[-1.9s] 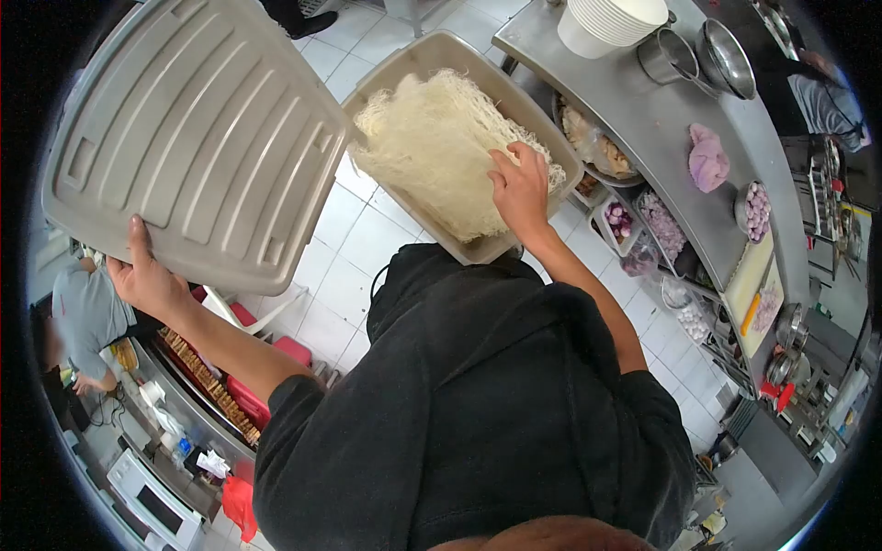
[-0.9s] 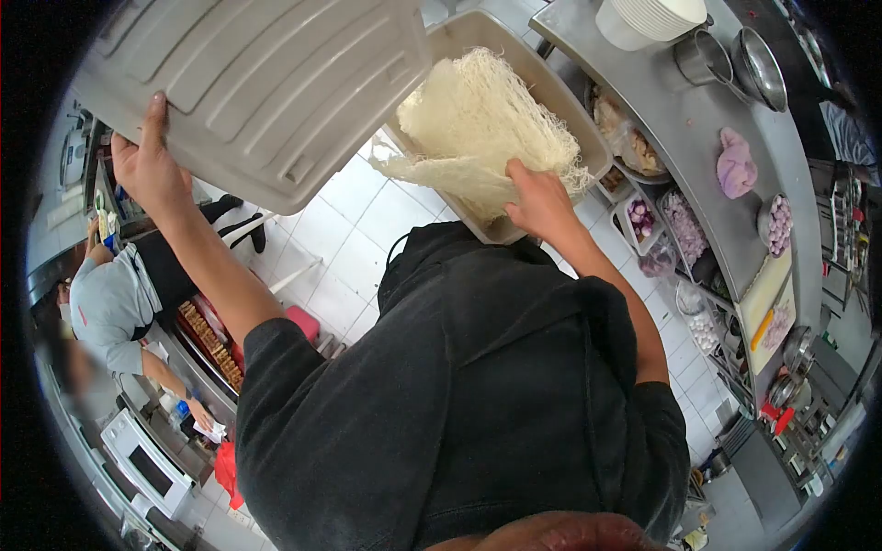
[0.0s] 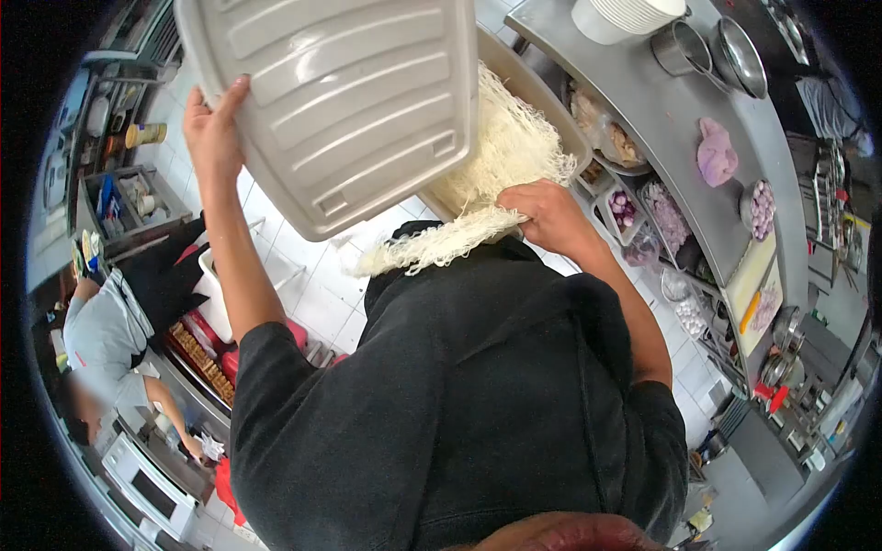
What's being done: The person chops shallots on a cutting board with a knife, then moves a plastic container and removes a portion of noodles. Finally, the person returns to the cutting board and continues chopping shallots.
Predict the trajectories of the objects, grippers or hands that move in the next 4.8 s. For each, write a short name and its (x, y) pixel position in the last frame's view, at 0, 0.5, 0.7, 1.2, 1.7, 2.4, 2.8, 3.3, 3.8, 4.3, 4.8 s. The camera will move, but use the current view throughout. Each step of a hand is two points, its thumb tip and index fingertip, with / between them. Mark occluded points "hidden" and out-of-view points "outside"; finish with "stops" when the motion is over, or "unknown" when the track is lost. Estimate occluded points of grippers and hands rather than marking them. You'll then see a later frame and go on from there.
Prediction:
beige ribbed plastic lid: (345, 94) (361, 60) (352, 63) (275, 98) (253, 225) (355, 175) (449, 119) (461, 121) stops
sheet of dried white noodles: (441, 241) (473, 266) (599, 210) (826, 199) (811, 181) (796, 210) stops
white paper bowl: (655, 4) (655, 4) (655, 4) (655, 4) (655, 4) (655, 4) (655, 4) (655, 4) (655, 4) outside outside
left hand: (237, 82)/(228, 76) (266, 75)/(257, 66) (254, 88)/(246, 77) (195, 147)/(192, 146) (234, 364)/(229, 345) (272, 268)/(270, 258) (377, 132)/(370, 142) (387, 137)/(362, 137) (367, 50)/(336, 48) (639, 43)/outside (661, 25)/outside
right hand: (522, 218)/(503, 208) (583, 270)/(563, 243) (648, 269)/(649, 247) (810, 208)/(799, 183) (798, 183)/(805, 179) (831, 215)/(827, 207) (669, 150)/(667, 131) (545, 159)/(571, 133) (621, 125)/(648, 119) (642, 9)/(640, 4) (733, 25)/(736, 9)

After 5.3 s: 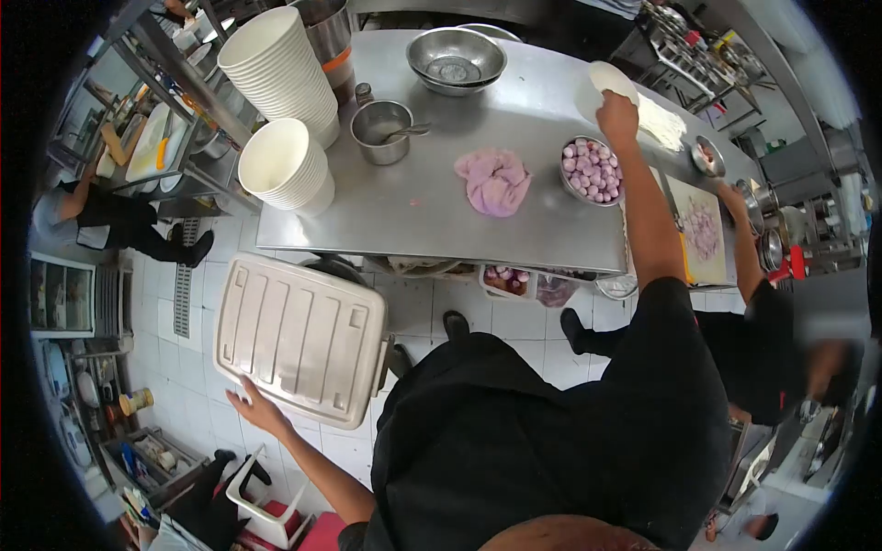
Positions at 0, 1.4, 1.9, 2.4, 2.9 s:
beige plastic storage bin: (310, 342) (300, 343) (293, 341) (302, 340) (292, 359)
white paper bowl: (608, 88) (626, 124) stops
left hand: (241, 376)/(226, 388) (205, 313)/(229, 314) (225, 321)/(225, 314) (241, 370)/(253, 371) (322, 384)/(343, 375)
right hand: (604, 105)/(604, 98) (391, 338)/(387, 347) (364, 350)/(392, 345) (356, 288)/(385, 256) (321, 325)/(343, 308)

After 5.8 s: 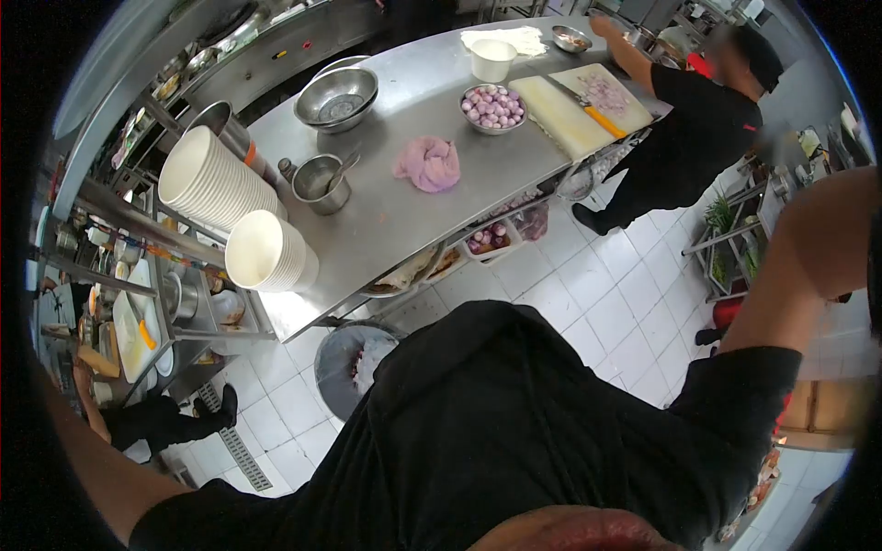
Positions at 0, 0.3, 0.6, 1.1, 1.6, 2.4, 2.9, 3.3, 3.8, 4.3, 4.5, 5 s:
peeled purple shallot: hidden hidden hidden hidden hidden hidden (523, 82) (574, 105) stops

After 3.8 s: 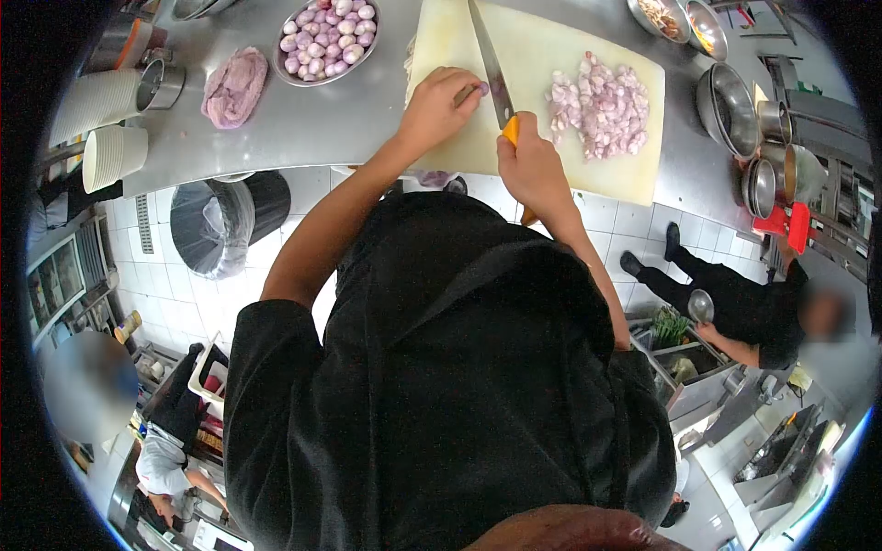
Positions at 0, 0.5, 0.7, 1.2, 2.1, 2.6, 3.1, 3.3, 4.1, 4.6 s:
knife with orange handle: (509, 120) (496, 108) (503, 103) (498, 101) (520, 116) (513, 104) (515, 104) (507, 99) stops
right hand: (504, 141)/(518, 125) (490, 128)/(505, 116) (496, 123)/(510, 111) (492, 122)/(507, 109) (513, 136)/(530, 124) (507, 124)/(521, 112) (505, 123)/(520, 111) (503, 121)/(516, 111) (497, 125)/(511, 115) (496, 124)/(512, 112)

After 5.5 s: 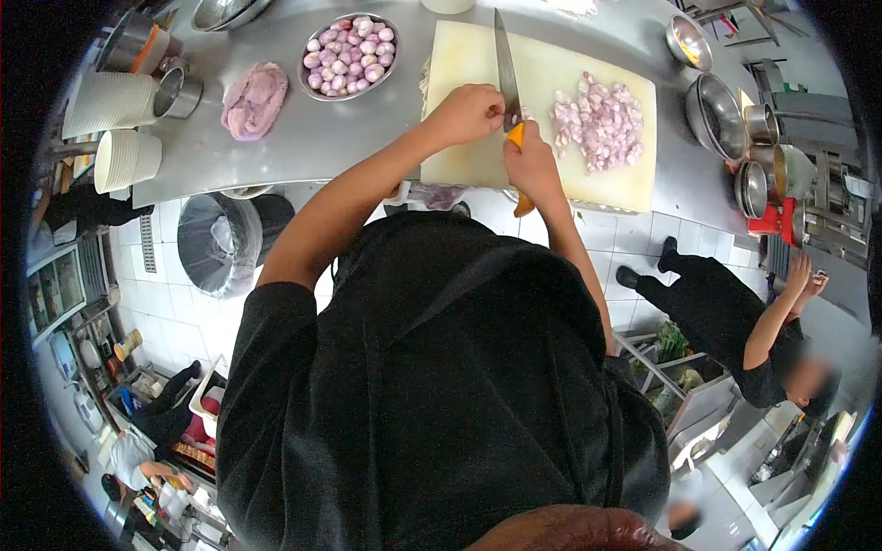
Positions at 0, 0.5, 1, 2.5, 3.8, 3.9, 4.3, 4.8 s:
knife with orange handle: (514, 125) (514, 134) (513, 134) (530, 144) (497, 141) (497, 142) (491, 146) (500, 148)
left hand: (499, 119)/(498, 112) (498, 116)/(496, 116) (497, 113)/(496, 115) (368, 46)/(364, 28) (460, 128)/(463, 118) (457, 128)/(458, 118) (457, 129)/(452, 123) (469, 129)/(466, 121)
right hand: (510, 144)/(521, 134) (510, 152)/(521, 144) (506, 157)/(518, 148) (519, 156)/(531, 150) (486, 155)/(504, 148) (486, 156)/(503, 148) (482, 162)/(498, 151) (494, 167)/(509, 156)

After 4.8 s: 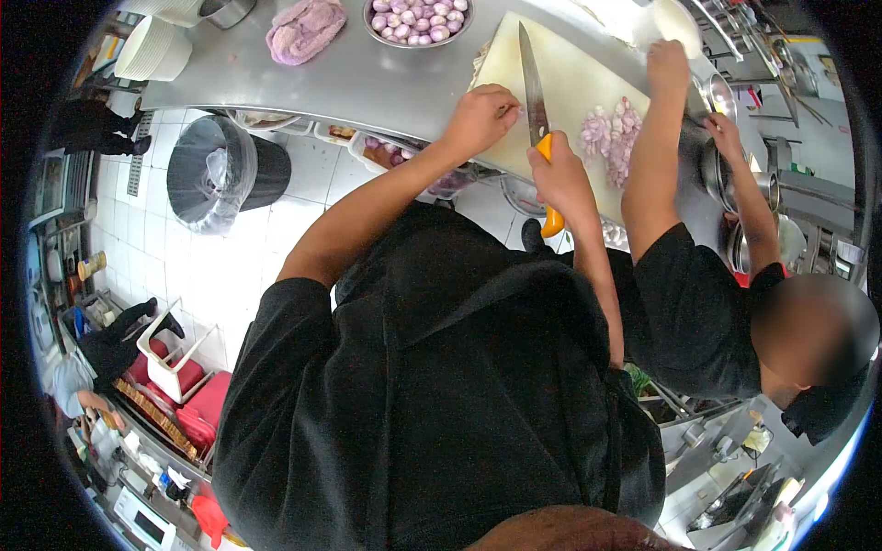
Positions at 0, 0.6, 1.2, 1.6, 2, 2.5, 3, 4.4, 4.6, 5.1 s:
knife with orange handle: (542, 136) (527, 122) (548, 132) (579, 149) (569, 146) (565, 145) (568, 139) (553, 129) (553, 127) (568, 151)
peeled purple shallot: (518, 112) (521, 113) (522, 115) (551, 126) (547, 126) (547, 124) (547, 125) (547, 124) (549, 125) hidden
left hand: (516, 111)/(515, 104) (513, 111)/(514, 104) (524, 117)/(523, 111) (548, 132)/(555, 120) (546, 130)/(549, 117) (544, 124)/(543, 118) (543, 124)/(542, 119) (542, 124)/(542, 117) (546, 124)/(551, 113) (548, 124)/(542, 116)
right hand: (532, 151)/(546, 147) (521, 133)/(537, 130) (541, 144)/(552, 140) (570, 162)/(580, 156) (560, 160)/(571, 157) (555, 157)/(564, 158) (558, 153)/(567, 152) (544, 146)/(554, 143) (543, 145)/(555, 142) (559, 164)/(568, 162)

